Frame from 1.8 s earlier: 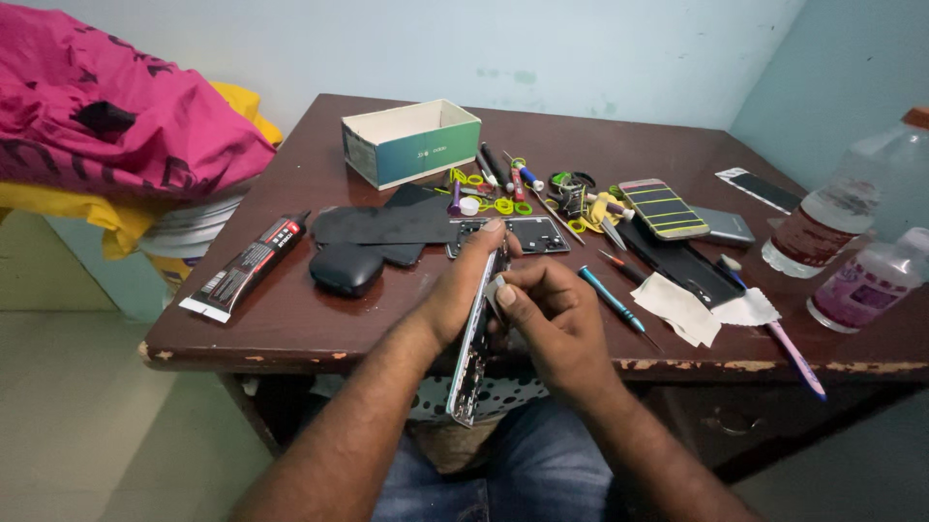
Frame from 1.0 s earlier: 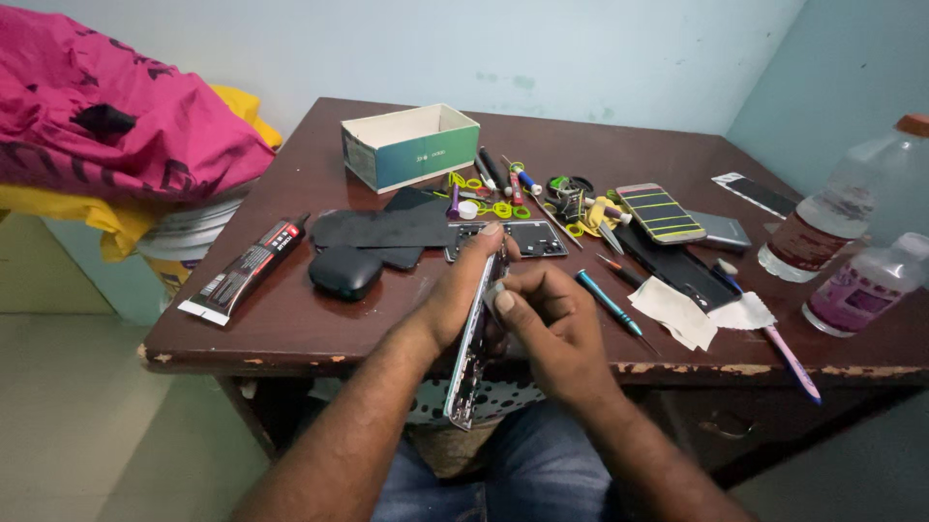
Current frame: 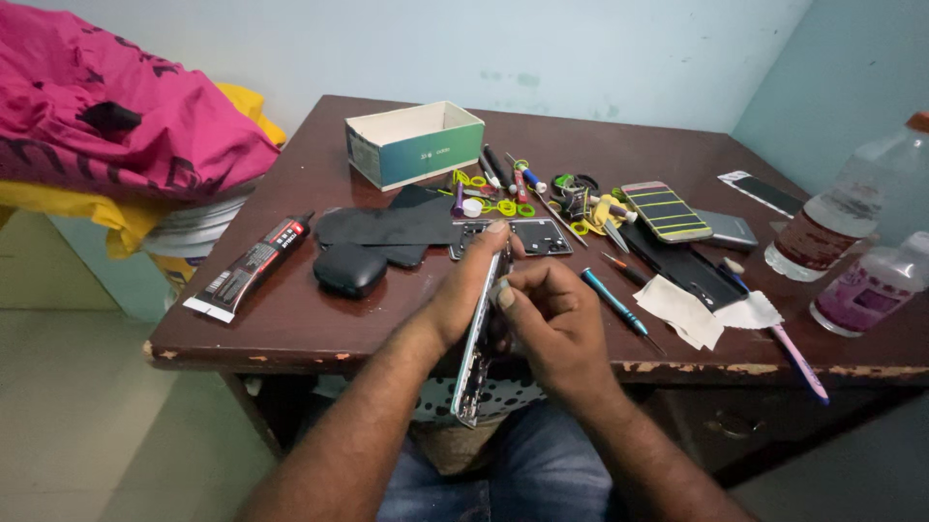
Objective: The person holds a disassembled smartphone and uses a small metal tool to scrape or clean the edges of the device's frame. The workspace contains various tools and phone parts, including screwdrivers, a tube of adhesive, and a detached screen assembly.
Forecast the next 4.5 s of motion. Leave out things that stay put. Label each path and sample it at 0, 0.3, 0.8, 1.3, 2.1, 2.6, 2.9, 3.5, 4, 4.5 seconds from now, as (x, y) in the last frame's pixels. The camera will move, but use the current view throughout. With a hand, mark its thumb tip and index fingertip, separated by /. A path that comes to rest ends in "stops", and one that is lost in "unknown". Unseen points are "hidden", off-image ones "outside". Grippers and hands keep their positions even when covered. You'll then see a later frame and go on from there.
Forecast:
right hand: (505, 296)/(503, 293) (505, 294)/(505, 294) (502, 295)/(502, 296) (503, 299)/(502, 298) (507, 299)/(506, 302) (506, 303)/(505, 305) (502, 301)/(505, 304) (505, 300)/(504, 301) (505, 302)/(505, 303) (506, 309)/(487, 280)

